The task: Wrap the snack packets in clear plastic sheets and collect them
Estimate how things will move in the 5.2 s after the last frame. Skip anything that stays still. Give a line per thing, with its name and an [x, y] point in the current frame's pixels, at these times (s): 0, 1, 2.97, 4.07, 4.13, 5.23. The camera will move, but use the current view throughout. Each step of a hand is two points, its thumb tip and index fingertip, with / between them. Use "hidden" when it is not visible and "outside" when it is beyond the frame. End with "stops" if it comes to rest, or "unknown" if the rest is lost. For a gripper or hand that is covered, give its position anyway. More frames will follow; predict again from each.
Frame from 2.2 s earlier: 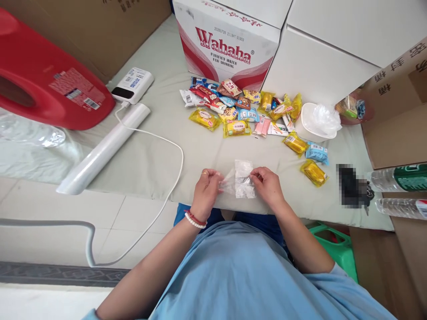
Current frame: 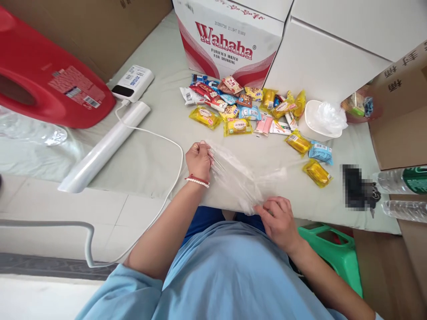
clear plastic sheet: [240, 180] [260, 189] [237, 174] [246, 174] stops
yellow snack packet: [238, 127] [238, 127] [238, 127] [234, 125] [235, 124] [243, 169]
left hand: [203, 139]/[207, 148] [249, 176]/[244, 165] [199, 133]/[196, 132] [218, 168]/[219, 153] stops
right hand: [264, 211]/[252, 208] [281, 199]/[273, 199] [269, 149]/[272, 152] [242, 131]/[236, 117] [242, 129]/[237, 117] [248, 175]/[247, 171]

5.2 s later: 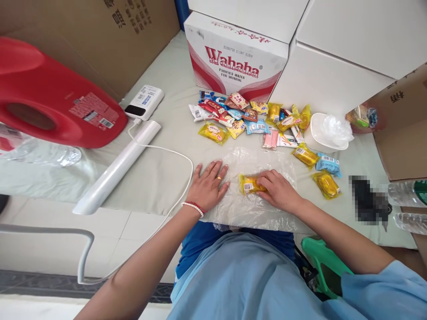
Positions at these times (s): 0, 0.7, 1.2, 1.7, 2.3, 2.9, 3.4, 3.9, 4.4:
yellow snack packet: [254, 184] [269, 186] stops
blue cracker packet: [236, 115] [232, 110] [277, 155] [255, 178] [254, 180] [259, 181] [264, 184] stops
right hand: [258, 190]/[256, 185] [237, 114]/[236, 114] [286, 145]/[290, 151] [251, 185]/[249, 182] [259, 191]/[249, 174] [263, 190]/[254, 175] [270, 197]/[265, 181] [285, 223]/[279, 218] [282, 226]/[281, 206]

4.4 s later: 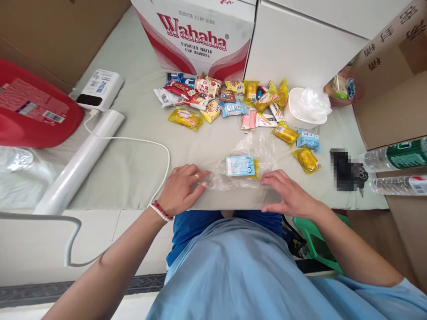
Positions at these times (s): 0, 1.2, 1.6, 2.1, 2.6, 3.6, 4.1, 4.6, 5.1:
clear plastic sheet: [240, 169] [240, 163] [240, 162] [236, 160] [236, 158] [244, 166] [249, 165] [243, 163] [238, 164]
left hand: [203, 182]/[211, 175] [203, 168]/[212, 161] [207, 166]/[207, 158] [236, 175]/[246, 169] [240, 171]/[245, 166] [225, 161]/[221, 162] [250, 175]/[252, 174] [248, 177]/[249, 173] [235, 166]/[228, 163]
right hand: [262, 205]/[259, 185] [260, 153]/[263, 155] [260, 150]/[263, 151] [258, 151]/[259, 153] [239, 140]/[240, 138] [237, 176]/[231, 174] [266, 166]/[263, 158] [251, 158]/[255, 161] [243, 160]/[242, 161]

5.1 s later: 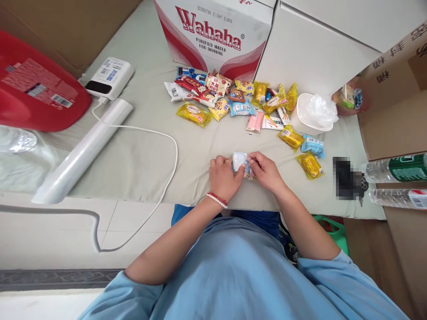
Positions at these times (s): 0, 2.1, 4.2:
clear plastic sheet: hidden [314, 107] [328, 104]
left hand: [239, 165]/[232, 163] [207, 180]/[211, 174] [205, 181]/[210, 178]
right hand: [248, 160]/[247, 161] [324, 105]/[325, 99] [339, 87]/[342, 91]

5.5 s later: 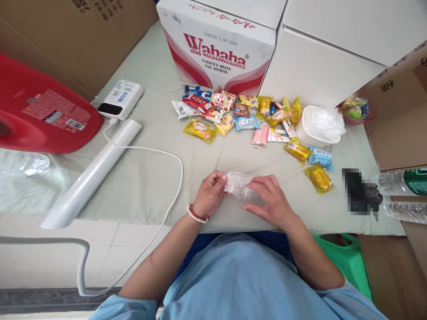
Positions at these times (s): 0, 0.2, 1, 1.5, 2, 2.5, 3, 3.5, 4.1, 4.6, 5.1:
clear plastic sheet: [240, 185] [238, 182] [260, 198] [260, 202] [243, 208] [247, 194] [242, 191] [245, 201] [233, 208] [240, 204] [242, 197]
left hand: [229, 176]/[225, 181] [230, 177]/[228, 179] [243, 196]/[238, 186] [233, 195]/[227, 195] [246, 200]/[244, 189] [209, 188]/[204, 178] [212, 194]/[198, 173] unknown
right hand: [246, 204]/[247, 192] [245, 192]/[243, 194] [275, 190]/[273, 189] [292, 188]/[292, 188] [276, 196]/[275, 198] [291, 182]/[294, 186] [274, 172]/[272, 170] [226, 194]/[221, 196] [275, 212]/[267, 209] [289, 192]/[283, 189] [274, 175]/[275, 176]

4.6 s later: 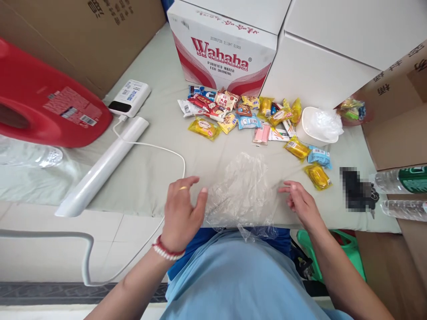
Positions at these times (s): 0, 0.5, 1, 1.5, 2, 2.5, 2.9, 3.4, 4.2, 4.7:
clear plastic sheet: [243, 194] [244, 189] [246, 187] [244, 185] [244, 182] [249, 182] stops
white snack packets: [279, 134] [279, 134] [279, 134] [279, 134] [279, 134] [279, 134] [279, 134] [277, 132] [286, 127] [304, 124]
left hand: [204, 188]/[202, 180] [213, 162]/[213, 168] [218, 169]/[222, 165] [220, 168]/[217, 165] [217, 164]/[214, 174] [222, 178]/[232, 175] [225, 185]/[226, 169] stops
right hand: [289, 187]/[283, 185] [274, 170]/[275, 172] [274, 160]/[274, 157] [262, 193]/[254, 190] [267, 190]/[260, 185] [274, 190]/[267, 183] [291, 164]/[286, 160] [282, 138]/[280, 137] [279, 134]/[292, 121] [301, 125]/[305, 114]

